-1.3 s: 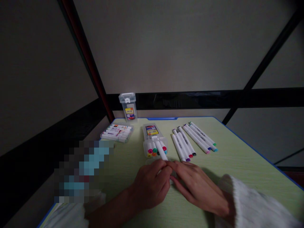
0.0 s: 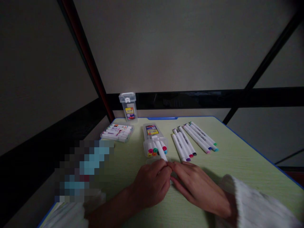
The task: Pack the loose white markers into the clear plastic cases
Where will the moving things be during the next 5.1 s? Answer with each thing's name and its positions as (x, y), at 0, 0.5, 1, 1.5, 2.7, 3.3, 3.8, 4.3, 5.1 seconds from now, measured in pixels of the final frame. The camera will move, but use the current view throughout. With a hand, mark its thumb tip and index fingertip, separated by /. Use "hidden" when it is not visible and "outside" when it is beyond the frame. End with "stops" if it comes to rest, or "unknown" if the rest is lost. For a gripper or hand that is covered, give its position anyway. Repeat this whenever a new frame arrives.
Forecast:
left hand: (168, 174)/(171, 176) (168, 174)/(171, 178) (168, 175)/(170, 180) (170, 175)/(171, 180) (172, 179)/(171, 186) stops

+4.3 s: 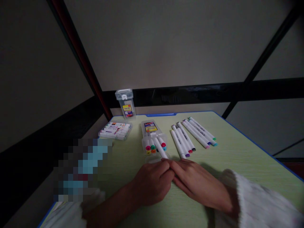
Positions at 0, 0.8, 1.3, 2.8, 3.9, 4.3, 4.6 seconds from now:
right hand: (171, 174)/(167, 174) (172, 178)/(167, 174) (172, 177)/(168, 175) (172, 177)/(167, 172) (174, 176)/(162, 163) stops

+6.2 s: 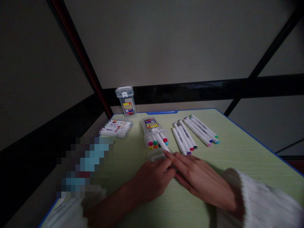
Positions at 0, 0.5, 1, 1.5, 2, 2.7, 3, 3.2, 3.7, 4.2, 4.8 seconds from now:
white marker with dark blue cap: (163, 144) (162, 142) (159, 138) (158, 137) (157, 134) (157, 134) (159, 137) (160, 141) (164, 148) (164, 148) hidden
clear plastic case with markers: (154, 132) (154, 132) (154, 132) (154, 132) (154, 132) (154, 132) (156, 135) (157, 138) (160, 142) stops
left hand: (171, 171)/(169, 177) (171, 170)/(174, 172) (167, 167)/(172, 164) (165, 164)/(170, 162) (165, 163)/(170, 162) (170, 172)/(167, 175) (170, 171)/(169, 167) (169, 168)/(170, 164) (167, 166)/(168, 160) (163, 161)/(164, 148) (170, 163)/(162, 145)
right hand: (175, 172)/(162, 153) (174, 171)/(161, 151) (176, 170)/(163, 153) (173, 172)/(173, 175) (173, 173)/(174, 177) (173, 173)/(175, 177) (173, 171)/(175, 171) (172, 171)/(174, 168) (171, 177)/(174, 170) (173, 172)/(172, 157) (171, 162)/(172, 150)

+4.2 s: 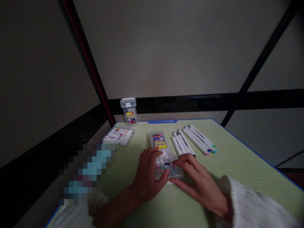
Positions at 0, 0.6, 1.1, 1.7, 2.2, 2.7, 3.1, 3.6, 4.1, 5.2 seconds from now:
clear plastic case with markers: (161, 151) (161, 152) (161, 151) (162, 152) (163, 152) (163, 152) (163, 152) (163, 151) (163, 151) (175, 165)
left hand: (164, 169)/(164, 156) (170, 171)/(162, 153) (168, 169)/(162, 153) (166, 169)/(163, 152) (165, 169)/(162, 151) (166, 169)/(168, 161) (167, 170)/(171, 164) (167, 171)/(170, 164) (167, 171)/(170, 161) (151, 146)/(157, 145)
right hand: (172, 179)/(171, 165) (170, 170)/(172, 159) (171, 168)/(172, 160) (171, 168)/(172, 161) (171, 169)/(172, 160) (171, 169)/(173, 162) (171, 168)/(173, 162) (171, 169)/(172, 162) (171, 171)/(170, 161) (207, 159)/(187, 152)

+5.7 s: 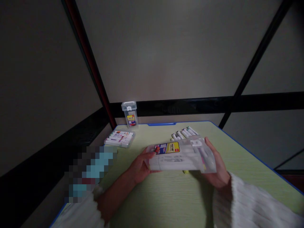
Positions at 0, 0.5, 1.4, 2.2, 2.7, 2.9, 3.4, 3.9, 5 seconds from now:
clear plastic case with markers: (181, 156) (169, 141) (165, 147) (110, 113) (107, 111) (108, 112) (114, 114) stops
left hand: (156, 153)/(157, 147) (158, 151)/(150, 148) (175, 173)/(164, 151) (123, 124)/(110, 119) (117, 118)/(105, 115) (118, 119)/(107, 115) (117, 117)/(114, 116) (117, 119)/(114, 118) (139, 147)/(140, 148)
right hand: (202, 136)/(186, 138) (180, 155)/(176, 139) (175, 160)/(177, 136) (171, 168)/(170, 148) (170, 170)/(165, 155) (171, 171)/(166, 160) (170, 171)/(166, 163) (169, 173)/(164, 165) (168, 172)/(180, 183)

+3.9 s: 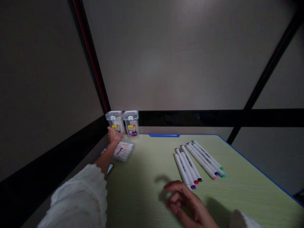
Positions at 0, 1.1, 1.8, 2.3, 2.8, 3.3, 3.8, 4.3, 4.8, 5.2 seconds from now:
empty clear plastic case: (131, 124) (131, 124) (131, 124) (131, 124) (131, 124) (131, 124) (138, 122) (152, 157) (156, 174) (157, 177)
left hand: (118, 128)/(115, 127) (138, 163)/(139, 165) (130, 169)/(129, 175) (134, 140)/(129, 134) (136, 126)/(128, 121) (133, 121)/(128, 119) (146, 130)/(132, 120) (155, 165)/(146, 148) (157, 180)/(157, 164) (158, 183)/(164, 166)
right hand: (172, 204)/(166, 192) (171, 206)/(186, 222) (174, 201)/(194, 219) (179, 204)/(198, 222) (177, 200)/(197, 221) (173, 204)/(196, 224) (174, 199)/(194, 221) (187, 183)/(182, 180) (175, 200)/(177, 169) (171, 202)/(169, 177)

